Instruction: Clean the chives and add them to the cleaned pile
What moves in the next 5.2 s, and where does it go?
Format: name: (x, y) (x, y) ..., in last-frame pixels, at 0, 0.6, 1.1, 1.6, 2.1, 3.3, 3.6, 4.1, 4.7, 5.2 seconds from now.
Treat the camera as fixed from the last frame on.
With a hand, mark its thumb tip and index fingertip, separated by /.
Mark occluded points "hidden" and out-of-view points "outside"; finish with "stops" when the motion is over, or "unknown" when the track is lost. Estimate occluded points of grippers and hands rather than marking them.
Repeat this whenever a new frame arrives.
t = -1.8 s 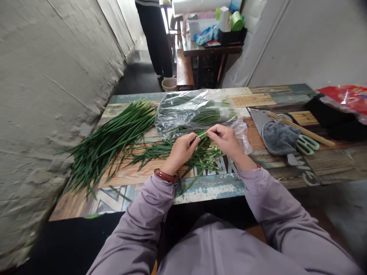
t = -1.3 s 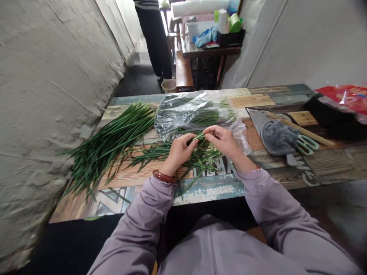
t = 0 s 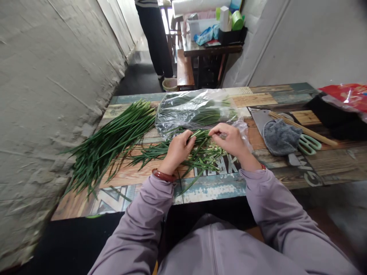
small bunch of green chives: (177, 146) (179, 147) (175, 145) (174, 145) (170, 142) (170, 141) (172, 142) (172, 142) (180, 146) (176, 144)
left hand: (195, 138)/(190, 143) (200, 141)/(198, 144) (190, 132)/(190, 133) (188, 130)/(190, 134) (181, 126)/(183, 131) (179, 126)/(182, 130) (181, 127)/(184, 130) (183, 128)/(186, 131) (199, 141)/(198, 145) (190, 135)/(190, 133)
right hand: (215, 135)/(210, 136) (212, 129)/(212, 132) (204, 147)/(206, 150) (204, 141)/(202, 139) (204, 138)/(203, 137) (219, 129)/(213, 130) (216, 136)/(215, 137) (214, 130)/(212, 132) (211, 131)/(210, 137) (216, 129)/(215, 132)

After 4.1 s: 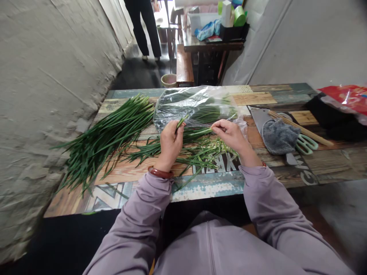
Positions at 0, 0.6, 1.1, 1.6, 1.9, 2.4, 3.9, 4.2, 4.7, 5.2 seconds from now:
small bunch of green chives: (170, 139) (178, 143) (174, 141) (173, 140) (172, 140) (177, 143) stops
left hand: (182, 125)/(185, 129) (198, 139)/(196, 142) (189, 132)/(189, 130) (186, 128)/(189, 131) (186, 126)/(188, 130) (195, 135)/(196, 139) (195, 134)/(197, 136) (198, 139)/(198, 143) stops
right hand: (213, 128)/(211, 130) (210, 128)/(209, 135) (215, 127)/(214, 130) (215, 126)/(214, 128) (211, 128)/(210, 132) (207, 131)/(206, 133) (205, 135)/(206, 129) (204, 136)/(205, 129) (210, 135)/(204, 130) (207, 134)/(206, 132)

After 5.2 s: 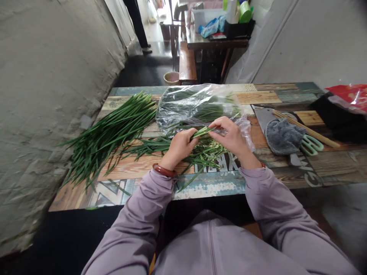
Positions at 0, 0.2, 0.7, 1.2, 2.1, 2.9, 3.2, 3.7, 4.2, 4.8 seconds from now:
left hand: (198, 137)/(198, 141) (198, 138)/(197, 142) (196, 130)/(198, 134) (195, 127)/(196, 128) (188, 130)/(189, 132) stops
right hand: (210, 132)/(209, 131) (207, 133)/(206, 136) (220, 119)/(218, 129) (197, 144)/(191, 136) (204, 135)/(202, 135) (210, 134)/(208, 133) (211, 134)/(209, 133) (210, 131)/(208, 132) (209, 130)/(209, 132) (210, 136)/(209, 134)

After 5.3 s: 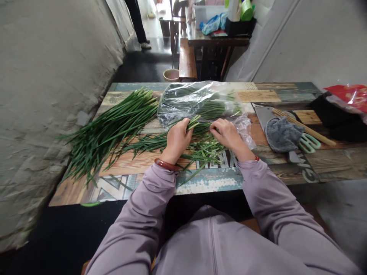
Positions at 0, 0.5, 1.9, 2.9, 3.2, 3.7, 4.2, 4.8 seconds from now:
left hand: (191, 127)/(191, 129) (196, 132)/(198, 131) (190, 125)/(190, 126) (201, 131)/(199, 138) (201, 135)/(201, 137) stops
right hand: (212, 130)/(211, 132) (209, 131)/(206, 131) (215, 128)/(213, 129) (213, 122)/(213, 123) (213, 123)/(213, 124) (206, 130)/(210, 123) (216, 126)/(217, 120) (207, 132)/(206, 133)

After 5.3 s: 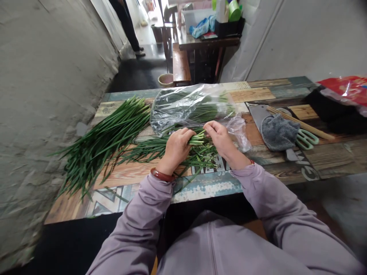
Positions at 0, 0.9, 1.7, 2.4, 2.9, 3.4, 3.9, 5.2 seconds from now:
small bunch of green chives: (175, 144) (175, 143) (175, 145) (169, 142) (168, 142) (169, 142) (175, 144) (170, 142)
left hand: (191, 139)/(195, 138) (189, 140)/(194, 135) (186, 140)/(188, 139) (180, 128)/(182, 133) (180, 128)/(182, 131) (184, 129)/(188, 132) (193, 138)/(192, 143) (183, 127)/(187, 129)

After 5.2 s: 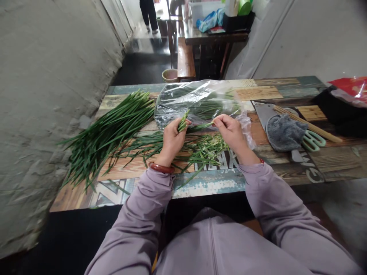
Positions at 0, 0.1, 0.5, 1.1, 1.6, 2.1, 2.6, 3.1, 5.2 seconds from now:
small bunch of green chives: (173, 137) (175, 137) (177, 138) (179, 139) (178, 140) (178, 140) (178, 140) (180, 140) (178, 143)
left hand: (187, 122)/(191, 125) (192, 125)/(195, 126) (195, 132)/(196, 136) (197, 134)/(195, 138) (195, 134)/(195, 139) (196, 134)/(195, 139) (194, 136)/(198, 136) (195, 140)/(202, 133) (195, 133)/(196, 113)
right hand: (215, 119)/(214, 126) (214, 120)/(212, 126) (208, 125)/(206, 127) (206, 132)/(205, 124) (216, 127)/(209, 126) (208, 129)/(207, 132) (220, 115)/(218, 127) (205, 129)/(204, 132) unknown

